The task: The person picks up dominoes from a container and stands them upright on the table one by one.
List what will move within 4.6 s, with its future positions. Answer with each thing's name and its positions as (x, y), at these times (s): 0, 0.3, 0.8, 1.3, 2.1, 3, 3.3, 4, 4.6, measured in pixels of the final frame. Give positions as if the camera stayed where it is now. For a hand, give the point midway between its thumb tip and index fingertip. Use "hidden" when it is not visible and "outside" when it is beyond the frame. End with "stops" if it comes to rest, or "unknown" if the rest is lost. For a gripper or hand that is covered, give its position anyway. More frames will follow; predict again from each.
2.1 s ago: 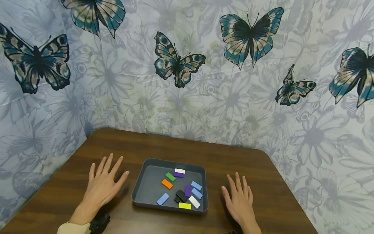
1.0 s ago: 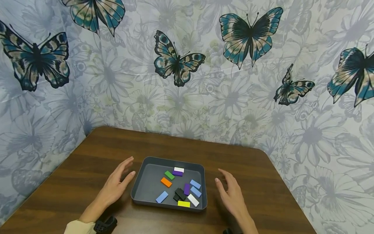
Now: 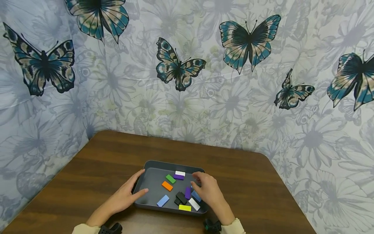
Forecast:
light blue domino: (195, 188) (195, 188) (195, 187) (195, 186) (194, 185) (194, 181) (195, 179) (199, 175) (208, 172)
right hand: (192, 181) (191, 184) (191, 186) (191, 186) (191, 184) (192, 182) (193, 181) (198, 176) (207, 173)

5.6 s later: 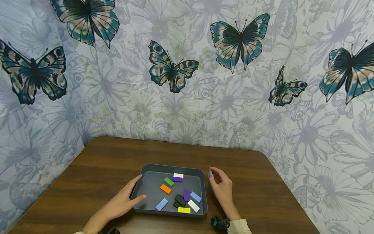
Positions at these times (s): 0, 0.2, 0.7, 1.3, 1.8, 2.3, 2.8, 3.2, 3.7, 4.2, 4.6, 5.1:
right hand: (211, 173) (210, 173) (210, 174) (209, 175) (209, 175) (209, 175) (209, 175) (210, 174) (207, 175) (201, 176) (195, 180) (186, 187)

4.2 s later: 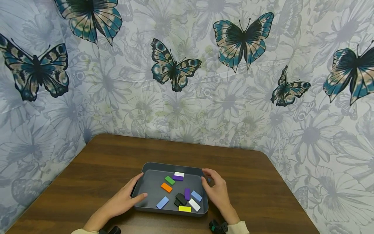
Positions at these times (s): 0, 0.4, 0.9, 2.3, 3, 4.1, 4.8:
black domino: (181, 199) (181, 199) (181, 199) (181, 198) (182, 198) (184, 192) (187, 187)
right hand: (202, 176) (196, 179) (187, 186) (179, 202) (179, 203) (181, 194) (185, 189)

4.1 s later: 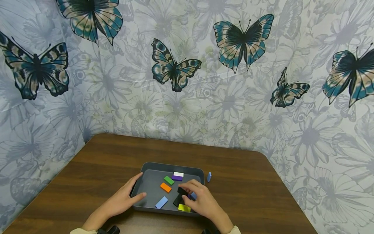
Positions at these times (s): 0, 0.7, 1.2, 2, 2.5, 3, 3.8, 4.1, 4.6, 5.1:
black domino: (183, 192) (186, 187) (193, 179) (206, 172) (212, 170) (215, 170) (215, 172) (215, 174) (213, 176) (212, 177)
right hand: (180, 194) (184, 189) (192, 181) (206, 174) (212, 172) (215, 171) (216, 174) (215, 175) (214, 177) (213, 178)

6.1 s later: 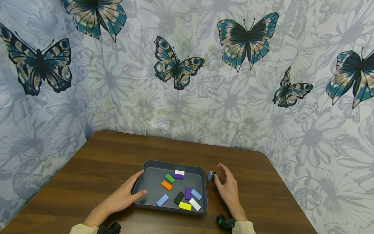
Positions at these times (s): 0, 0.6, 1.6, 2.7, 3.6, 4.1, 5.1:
black domino: (179, 198) (179, 198) (179, 198) (178, 198) (179, 200) (181, 197) (185, 191)
right hand: (217, 171) (209, 173) (183, 189) (178, 197) (179, 201) (178, 198) (182, 192)

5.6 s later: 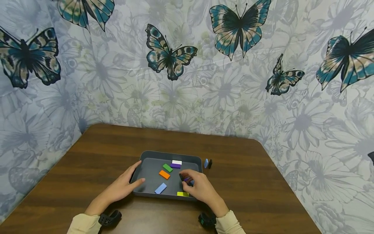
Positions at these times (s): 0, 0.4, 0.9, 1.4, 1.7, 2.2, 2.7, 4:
black domino: (182, 177) (182, 176) (184, 173) (188, 170) (190, 168) (196, 165) (203, 161) (216, 160)
right hand: (180, 180) (181, 178) (183, 176) (187, 172) (189, 171) (196, 167) (204, 163) (216, 161)

